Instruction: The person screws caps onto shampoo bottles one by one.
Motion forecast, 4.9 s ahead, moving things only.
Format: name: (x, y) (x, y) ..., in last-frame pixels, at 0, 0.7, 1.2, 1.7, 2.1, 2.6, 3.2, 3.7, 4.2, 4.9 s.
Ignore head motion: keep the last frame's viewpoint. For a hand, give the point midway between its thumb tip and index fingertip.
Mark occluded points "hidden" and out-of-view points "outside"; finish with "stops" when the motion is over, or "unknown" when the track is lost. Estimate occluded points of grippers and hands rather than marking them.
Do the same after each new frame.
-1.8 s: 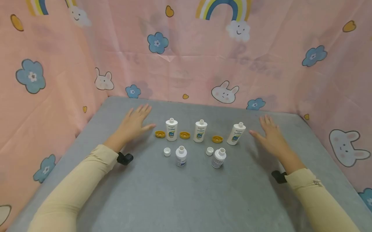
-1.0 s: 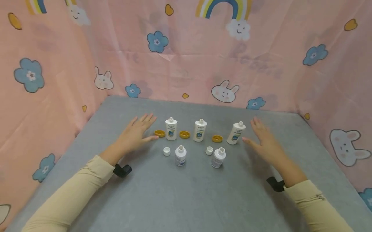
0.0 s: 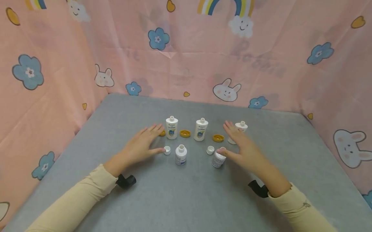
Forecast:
small round white bottle with blue label: (181, 155) (181, 155) (181, 155) (181, 155) (181, 155) (181, 155) (190, 146) (192, 145) (193, 145) (195, 144)
small white screw cap: (167, 150) (167, 150) (167, 150) (167, 150) (167, 150) (168, 151) (175, 136) (180, 131) stops
left hand: (171, 138) (174, 144) (175, 146) (175, 148) (175, 149) (176, 151) (183, 137) (187, 133) stops
right hand: (225, 136) (203, 145) (195, 149) (189, 152) (185, 152) (184, 153) (193, 143) (195, 141) stops

